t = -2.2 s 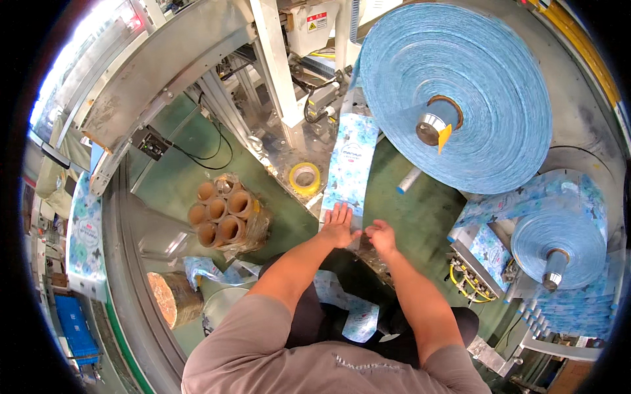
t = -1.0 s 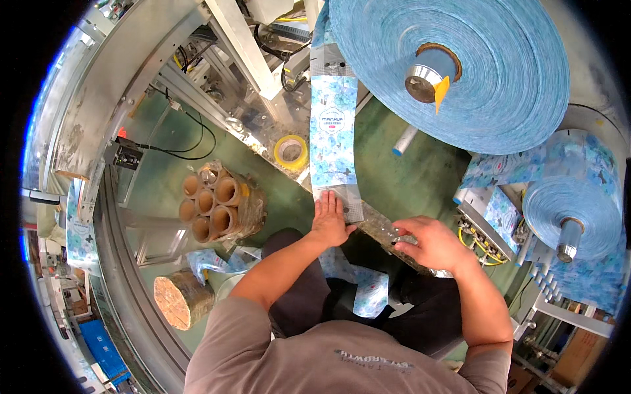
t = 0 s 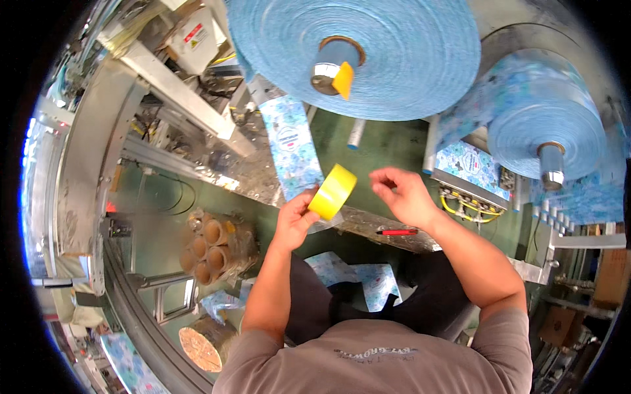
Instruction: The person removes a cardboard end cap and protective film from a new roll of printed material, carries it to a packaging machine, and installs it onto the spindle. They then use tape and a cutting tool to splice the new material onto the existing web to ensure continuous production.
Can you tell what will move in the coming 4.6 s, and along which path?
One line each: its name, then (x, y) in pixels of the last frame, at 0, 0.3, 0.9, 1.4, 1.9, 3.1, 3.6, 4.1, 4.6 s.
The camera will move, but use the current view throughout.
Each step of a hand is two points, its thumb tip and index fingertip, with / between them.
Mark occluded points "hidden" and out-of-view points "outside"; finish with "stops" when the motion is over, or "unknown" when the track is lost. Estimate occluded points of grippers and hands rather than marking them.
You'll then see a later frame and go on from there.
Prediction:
yellow tape roll: (332, 192) (347, 206) (330, 198) (326, 201) (338, 217) (284, 235) (285, 244) (289, 242) (241, 228)
strip of clear tape: hidden hidden hidden hidden hidden (329, 221) (326, 226) (325, 225) (349, 201)
left hand: (318, 212)/(320, 203) (315, 219)/(334, 216) (300, 198)/(317, 188) (299, 205)/(315, 191) (319, 222)/(334, 212) (290, 236)/(291, 227) (292, 239)/(293, 234) (290, 238)/(293, 233) (261, 245)/(256, 237)
right hand: (374, 189)/(372, 175) (389, 163)/(370, 175) (372, 210)/(369, 195) (354, 218)/(356, 207) (362, 222)/(364, 221) (365, 207)/(370, 204) (363, 206)/(367, 204) (361, 207)/(366, 205) (447, 163)/(460, 154)

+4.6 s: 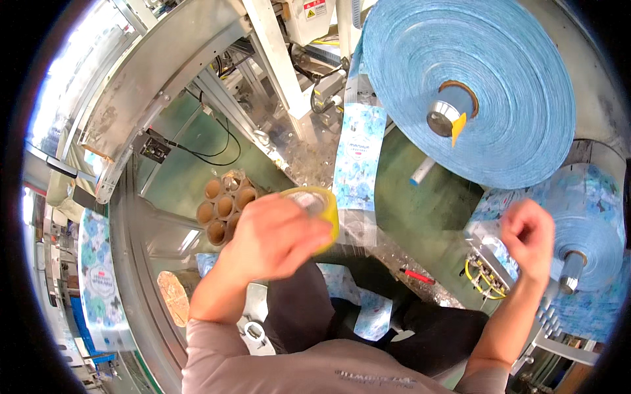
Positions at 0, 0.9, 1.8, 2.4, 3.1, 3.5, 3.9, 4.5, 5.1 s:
yellow tape roll: (314, 217) (321, 273) (305, 156) (308, 160) stops
strip of clear tape: (424, 236) hidden hidden hidden (360, 240) (358, 243) (357, 240) (358, 238) (375, 242)
left hand: (325, 241)/(325, 232) (326, 348)/(329, 341) (319, 181)/(313, 155) (419, 243)/(438, 233) (338, 232)/(335, 232) (333, 239)/(330, 235) (334, 236)/(328, 232) (336, 236)/(331, 231) (358, 242)/(342, 237)
right hand: (504, 237)/(518, 235) (564, 356)/(568, 357) (532, 301)/(544, 302) (502, 246)/(508, 245) (386, 240)/(395, 241) (379, 242)/(387, 243) (381, 241)/(389, 241) (383, 240)/(388, 240) (397, 233)/(405, 233)

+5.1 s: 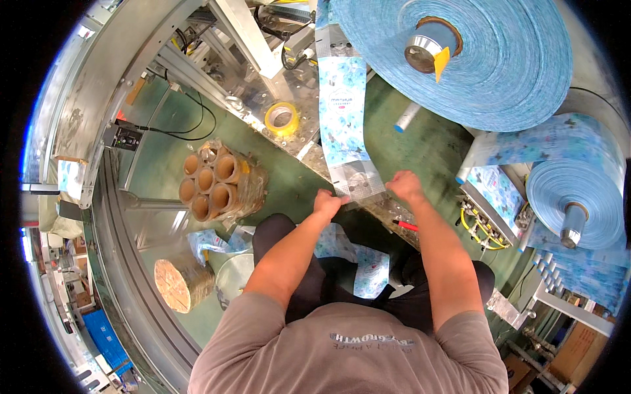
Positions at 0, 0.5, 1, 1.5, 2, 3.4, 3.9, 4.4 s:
strip of clear tape: (363, 196) (361, 193) (362, 193) (379, 198) (379, 204) (385, 215) hidden hidden
small yellow tape piece: (441, 62) (441, 62) (441, 62) (441, 62) (441, 62) (434, 61) (454, 184) (382, 207)
loose end of blue printed film roll: (342, 111) (342, 109) (337, 111) (356, 112) (348, 119) (356, 116) stops
left hand: (345, 198)/(329, 195) (351, 195)/(322, 187) (353, 198)/(324, 193) (366, 196)/(335, 193) (371, 209)/(339, 200) (427, 80)/(417, 75) (441, 186)/(443, 181) (349, 221)/(347, 213)
right hand: (385, 185)/(393, 184) (379, 189)/(391, 186) (379, 186)/(390, 182) (395, 191)/(406, 185) (391, 203)/(411, 188) (406, 240)/(409, 221) (480, 190)/(460, 174) (387, 204)/(388, 203)

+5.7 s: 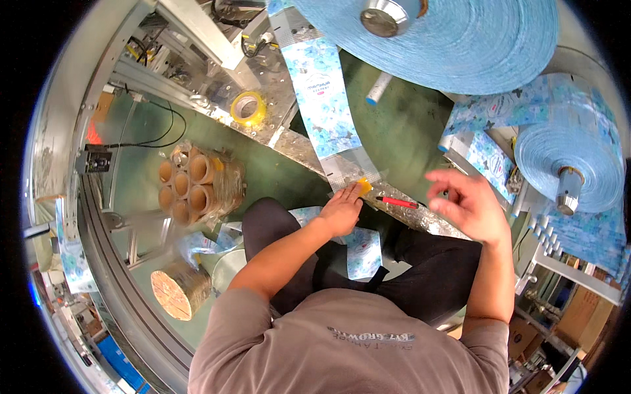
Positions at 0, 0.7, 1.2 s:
left hand: (356, 219)/(356, 204) (333, 259)/(339, 248) (345, 235)/(347, 229)

